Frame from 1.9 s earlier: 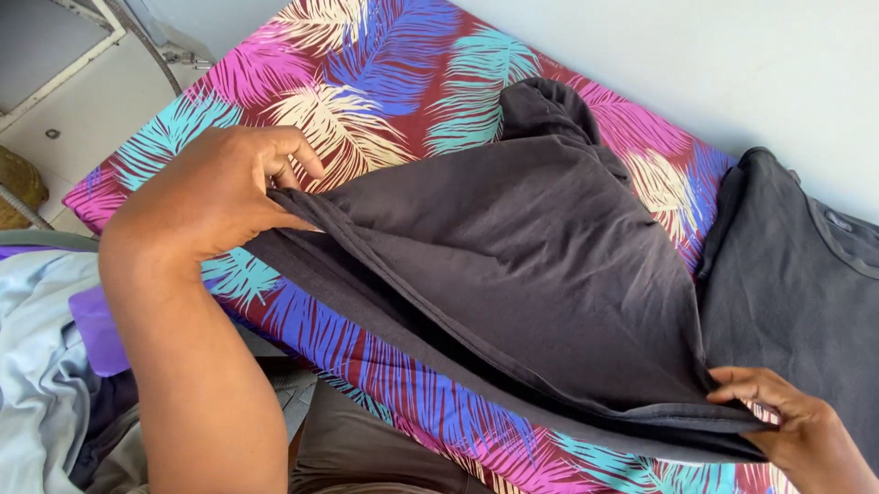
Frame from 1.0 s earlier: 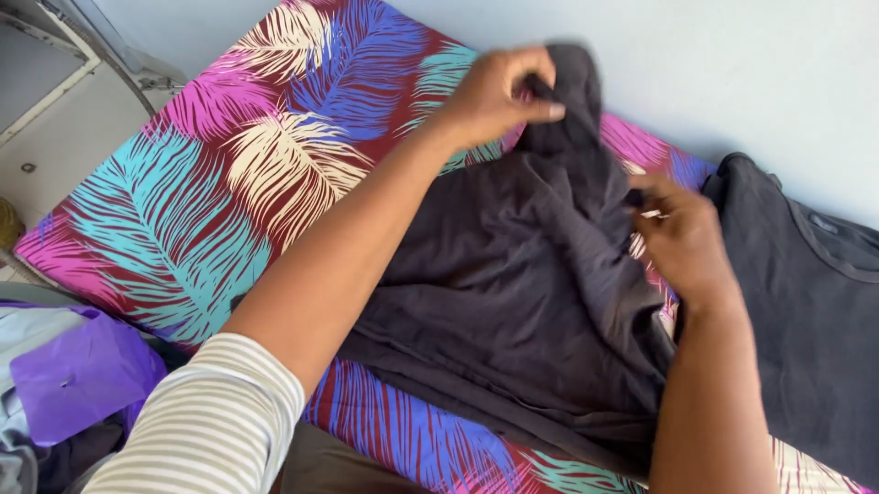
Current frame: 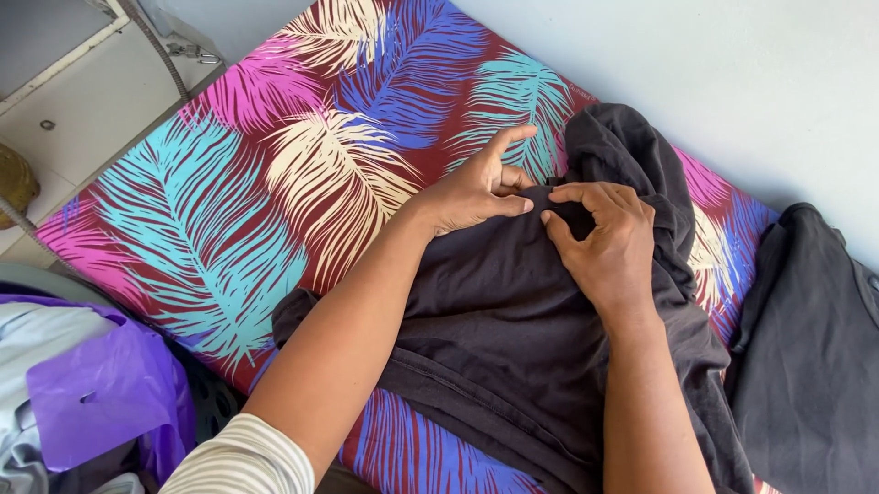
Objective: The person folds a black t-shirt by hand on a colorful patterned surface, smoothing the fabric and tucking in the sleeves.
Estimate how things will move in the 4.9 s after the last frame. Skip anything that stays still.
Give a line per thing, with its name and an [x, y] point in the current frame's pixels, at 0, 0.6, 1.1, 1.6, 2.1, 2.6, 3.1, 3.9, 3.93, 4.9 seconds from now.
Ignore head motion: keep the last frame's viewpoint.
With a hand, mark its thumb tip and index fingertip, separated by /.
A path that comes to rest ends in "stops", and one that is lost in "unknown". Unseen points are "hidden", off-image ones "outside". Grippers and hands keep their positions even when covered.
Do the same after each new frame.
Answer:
dark charcoal t-shirt: [522, 309] [524, 321] [541, 311] [538, 323] [548, 319] [558, 337] [556, 340] [583, 321] [582, 320] [556, 339]
left hand: [529, 212]/[539, 127] [534, 209]/[544, 130] [521, 194]/[542, 153] [549, 206]/[548, 158] [544, 221]/[548, 175] [599, 221]/[584, 244] [593, 191]/[600, 114] [543, 285]/[606, 169] [536, 274]/[592, 161] [538, 231]/[575, 142]
right hand: [551, 214]/[553, 197] [554, 205]/[562, 185] [645, 227]/[621, 213] [578, 269]/[568, 265] [844, 255]/[868, 253] [645, 236]/[651, 213] [665, 275]/[653, 247] outside outside [714, 227]/[746, 233]

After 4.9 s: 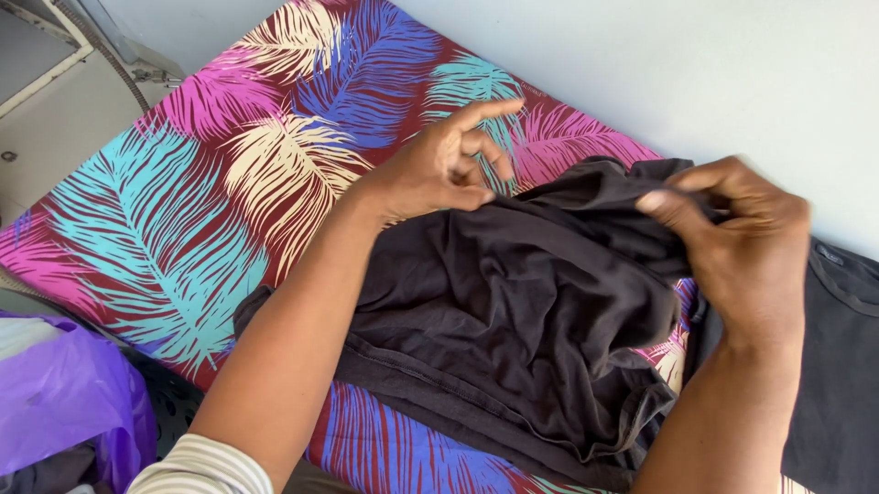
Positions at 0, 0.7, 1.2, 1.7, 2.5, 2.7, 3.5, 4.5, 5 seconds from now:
dark charcoal t-shirt: [515, 309] [506, 302] [499, 249] [507, 214] [586, 253] [561, 287] [459, 210] [487, 260] [474, 265]
left hand: [491, 207]/[520, 121] [574, 206]/[575, 216] [420, 85]/[454, 95] [423, 83]/[386, 44] [386, 267]/[415, 240] [382, 348]/[407, 315] [349, 71]/[368, 64] [358, 346]/[367, 314] [375, 334]/[340, 324]
right hand: [653, 191]/[682, 193] [667, 160]/[662, 124] [666, 184]/[665, 185] unknown

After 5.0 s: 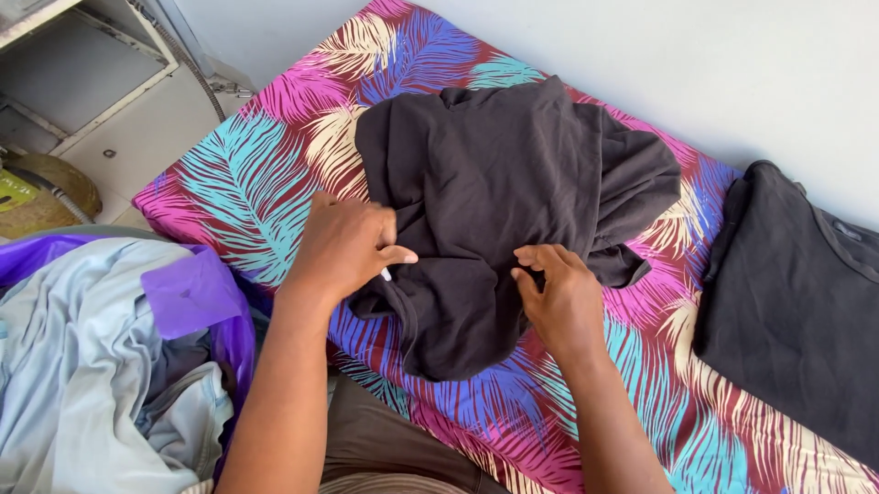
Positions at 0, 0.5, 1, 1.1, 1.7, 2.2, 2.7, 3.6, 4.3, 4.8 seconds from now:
dark charcoal t-shirt: [494, 213] [496, 201] [502, 205] [502, 206] [501, 247] [503, 235] [476, 242] [481, 257] [477, 268] [470, 277]
left hand: [415, 267]/[388, 257] [483, 279]/[472, 257] [487, 267]/[474, 267] [483, 278]/[480, 276] [529, 146]/[537, 104] [562, 116]/[562, 114] [437, 100]/[435, 100] [533, 189]/[507, 201] [522, 184]/[498, 178] [546, 271]/[547, 226]
right hand: [518, 276]/[518, 261] [496, 265]/[501, 263] [665, 306]/[630, 281] [580, 286]/[600, 253] [627, 214]/[618, 189] [592, 187]/[597, 156] [540, 226]/[533, 192] [579, 212]/[598, 237] [592, 258]/[607, 235] [651, 241]/[650, 254]

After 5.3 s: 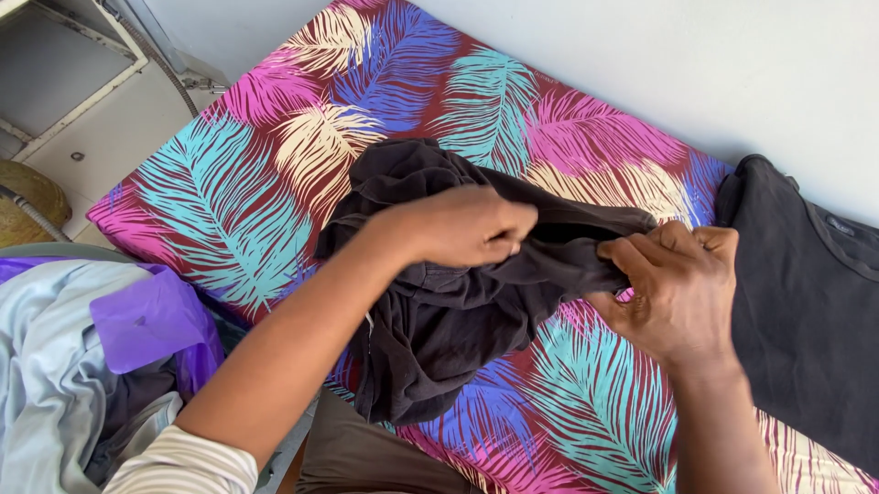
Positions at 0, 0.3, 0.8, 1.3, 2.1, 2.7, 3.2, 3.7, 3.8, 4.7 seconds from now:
dark charcoal t-shirt: [453, 288] [473, 262] [447, 198] [489, 173] [487, 195] [520, 265] [520, 237] [536, 208] [522, 225] [501, 271]
left hand: [515, 251]/[500, 250] [491, 110]/[482, 119] outside [440, 29]/outside [368, 302]/[399, 289] [324, 220]/[335, 230] [347, 289]/[391, 212] [361, 227]/[382, 207] [347, 263]/[367, 247] [152, 177]/[209, 146]
right hand: [581, 276]/[616, 261] [625, 269]/[639, 216] [605, 230]/[613, 212] [791, 122]/[810, 90] [461, 358]/[456, 344] [713, 365]/[720, 372] [564, 369]/[623, 335] [768, 389]/[775, 338] [755, 364]/[772, 333] [675, 484]/[669, 451]

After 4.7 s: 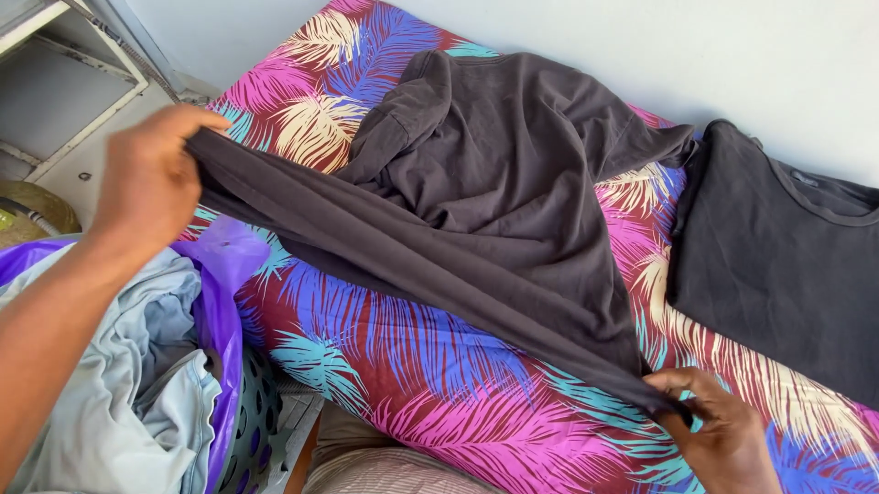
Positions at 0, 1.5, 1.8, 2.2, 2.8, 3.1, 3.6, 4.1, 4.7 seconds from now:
dark charcoal t-shirt: [488, 220] [496, 246] [489, 252] [489, 249] [455, 208] [449, 203] [444, 185] [443, 190] [441, 158]
left hand: [174, 153]/[223, 122] [335, 323]/[412, 318] [324, 377]/[395, 376] [413, 185]/[398, 132] [342, 82]/[332, 77] [352, 78]/[345, 63] [373, 64]/[363, 56] [391, 46]/[377, 24] [286, 102]/[273, 99]
right hand: [665, 412]/[656, 380] [467, 404]/[469, 333] [526, 421]/[484, 399] [571, 243]/[583, 215] [588, 110]/[604, 98] [588, 113]/[586, 94] [537, 79]/[548, 71] [539, 68]/[537, 43] [361, 238]/[362, 197]

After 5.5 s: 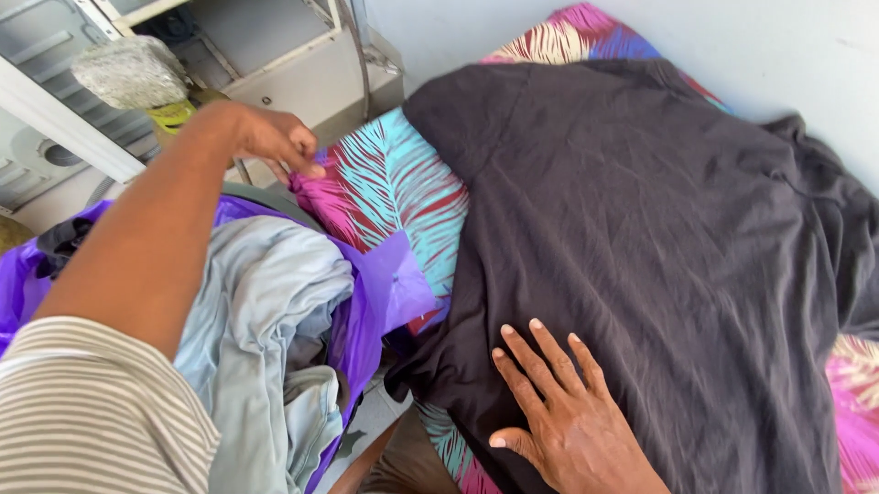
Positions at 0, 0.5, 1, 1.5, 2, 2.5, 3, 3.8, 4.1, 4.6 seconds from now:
dark charcoal t-shirt: [632, 261] [652, 311] [662, 373] [660, 382] [655, 370] [638, 373] [626, 376] [655, 364] [666, 341] [650, 331]
left hand: [322, 179]/[311, 173] [490, 382]/[474, 327] [505, 433]/[507, 443] [538, 490]/outside [472, 465]/[477, 464] [407, 444]/[429, 466] [377, 492]/outside [513, 472]/[488, 421] [661, 467]/[663, 384] [607, 445]/[624, 375]
right hand: [487, 442]/[497, 354] [626, 480]/[637, 410] outside outside outside outside outside outside [642, 450]/[668, 386] [666, 491]/[671, 490]

